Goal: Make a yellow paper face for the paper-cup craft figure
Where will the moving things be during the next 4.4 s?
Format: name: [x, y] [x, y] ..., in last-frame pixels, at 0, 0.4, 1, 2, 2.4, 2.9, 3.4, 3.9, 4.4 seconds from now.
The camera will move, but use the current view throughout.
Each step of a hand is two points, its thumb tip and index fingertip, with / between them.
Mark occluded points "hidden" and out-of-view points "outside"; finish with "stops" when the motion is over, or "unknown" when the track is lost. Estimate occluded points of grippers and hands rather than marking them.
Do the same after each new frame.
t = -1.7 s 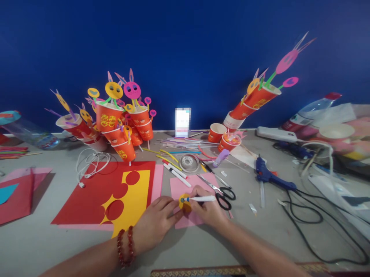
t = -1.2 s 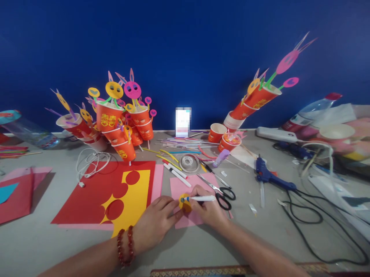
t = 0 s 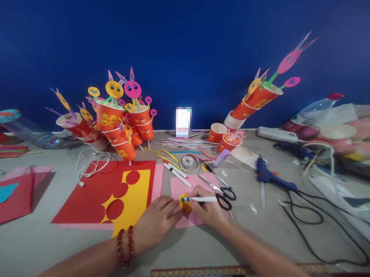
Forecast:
white marker with blue tip: [202, 199] [209, 196] [210, 195] [215, 214] [211, 210] [214, 207] [217, 206] [221, 203] [217, 197]
left hand: [175, 219]/[185, 210] [174, 219]/[185, 211] [174, 219]/[185, 211] [181, 208]/[187, 199] [184, 213]/[192, 200] [204, 219]/[206, 201] [215, 229]/[222, 212] [211, 208]/[222, 205] [211, 207]/[204, 195]
right hand: [191, 198]/[194, 202] [196, 193]/[198, 199] [197, 193]/[199, 198] [203, 215]/[203, 216] [206, 218]/[206, 223] [211, 219]/[212, 215] [209, 216]/[208, 210] [207, 208]/[209, 210] [212, 206]/[205, 199]

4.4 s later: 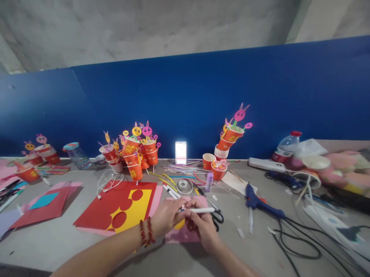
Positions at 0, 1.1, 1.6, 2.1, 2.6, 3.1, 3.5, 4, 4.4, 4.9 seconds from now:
white marker with blue tip: [199, 210] [174, 194] stops
black pen with clear barrel: [199, 189] [199, 189] [208, 195] [206, 193] [193, 230] [216, 213] [201, 221] [196, 218] stops
black pen cap: hidden hidden hidden hidden [169, 224] [167, 235] [168, 243] stops
left hand: [189, 211]/[188, 207] [168, 212]/[171, 214] [167, 218]/[170, 221] [161, 210]/[167, 211] [167, 224]/[168, 226] [165, 234]/[160, 241] [173, 247]/[169, 237] [174, 250]/[172, 235] stops
right hand: [188, 208]/[188, 208] [204, 190]/[203, 190] [201, 192]/[199, 194] [211, 199]/[210, 199] [187, 222]/[188, 226] [202, 197]/[207, 211] [181, 211]/[181, 211] [180, 212]/[182, 214] stops

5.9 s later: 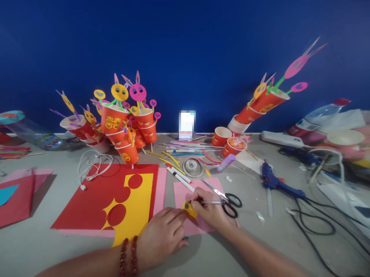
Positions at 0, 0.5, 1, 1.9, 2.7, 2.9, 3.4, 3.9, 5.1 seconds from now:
right hand: [195, 201]/[195, 205] [195, 201]/[197, 205] [196, 201]/[198, 205] [196, 201]/[198, 205] [196, 201]/[198, 205] [196, 202]/[199, 206] [196, 202]/[198, 207] [196, 201]/[198, 205] [203, 201]/[204, 204]

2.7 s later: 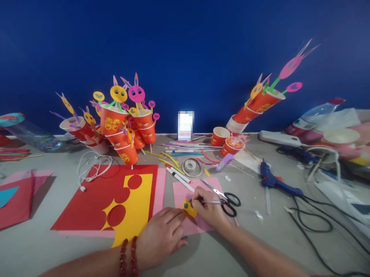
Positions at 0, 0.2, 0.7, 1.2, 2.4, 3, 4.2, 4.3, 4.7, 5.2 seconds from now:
right hand: [195, 200]/[197, 204] [195, 201]/[198, 206] [195, 201]/[198, 206] [195, 200]/[197, 205] [202, 200]/[203, 204] stops

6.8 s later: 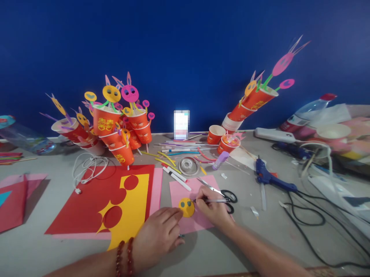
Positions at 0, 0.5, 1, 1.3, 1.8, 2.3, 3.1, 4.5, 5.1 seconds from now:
black pen with clear barrel: [210, 201] [210, 201] [210, 200] [210, 200] [211, 200] [214, 199] [237, 256] [250, 263] [180, 161]
black pen cap: [182, 236] [181, 236] [181, 236] [181, 236] [181, 236] [182, 235] [200, 248] hidden hidden
left hand: [186, 240]/[181, 227] [186, 240]/[181, 227] [186, 240]/[182, 227] [186, 240]/[182, 227] [187, 240]/[182, 226] [188, 237]/[181, 229] [211, 263]/[192, 250] outside/[224, 273] [175, 168]/[178, 167]
right hand: [199, 199]/[203, 204] [198, 199]/[201, 204] [199, 197]/[202, 203] [199, 197]/[202, 203] [199, 197]/[202, 203] [200, 195]/[201, 200] [215, 251]/[215, 262] unknown

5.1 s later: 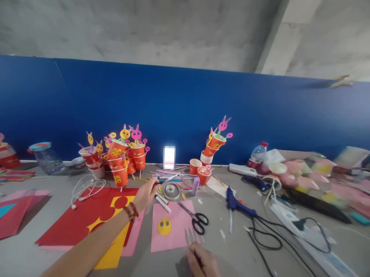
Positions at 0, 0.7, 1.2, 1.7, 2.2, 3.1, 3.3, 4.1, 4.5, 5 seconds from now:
black pen with clear barrel: [164, 181] [155, 187] [154, 188] [154, 194] [185, 244] [197, 217] [189, 223] [185, 222] stops
black pen cap: hidden hidden hidden hidden [167, 253] [146, 245] [149, 255] [150, 263] [150, 264] [150, 266]
left hand: [159, 186]/[161, 186] [151, 188]/[154, 189] [152, 189]/[153, 188] [150, 199]/[155, 195] [165, 259]/[164, 259] [149, 250]/[144, 251] [154, 245]/[161, 235] [162, 264]/[165, 234] [161, 266]/[165, 236] [159, 268]/[165, 237]
right hand: [188, 248]/[193, 265] [179, 245]/[181, 259] [179, 248]/[183, 264] [179, 241]/[180, 252] [171, 240]/[174, 253] [187, 213]/[188, 221] [175, 221]/[177, 223] [174, 222]/[174, 226] stops

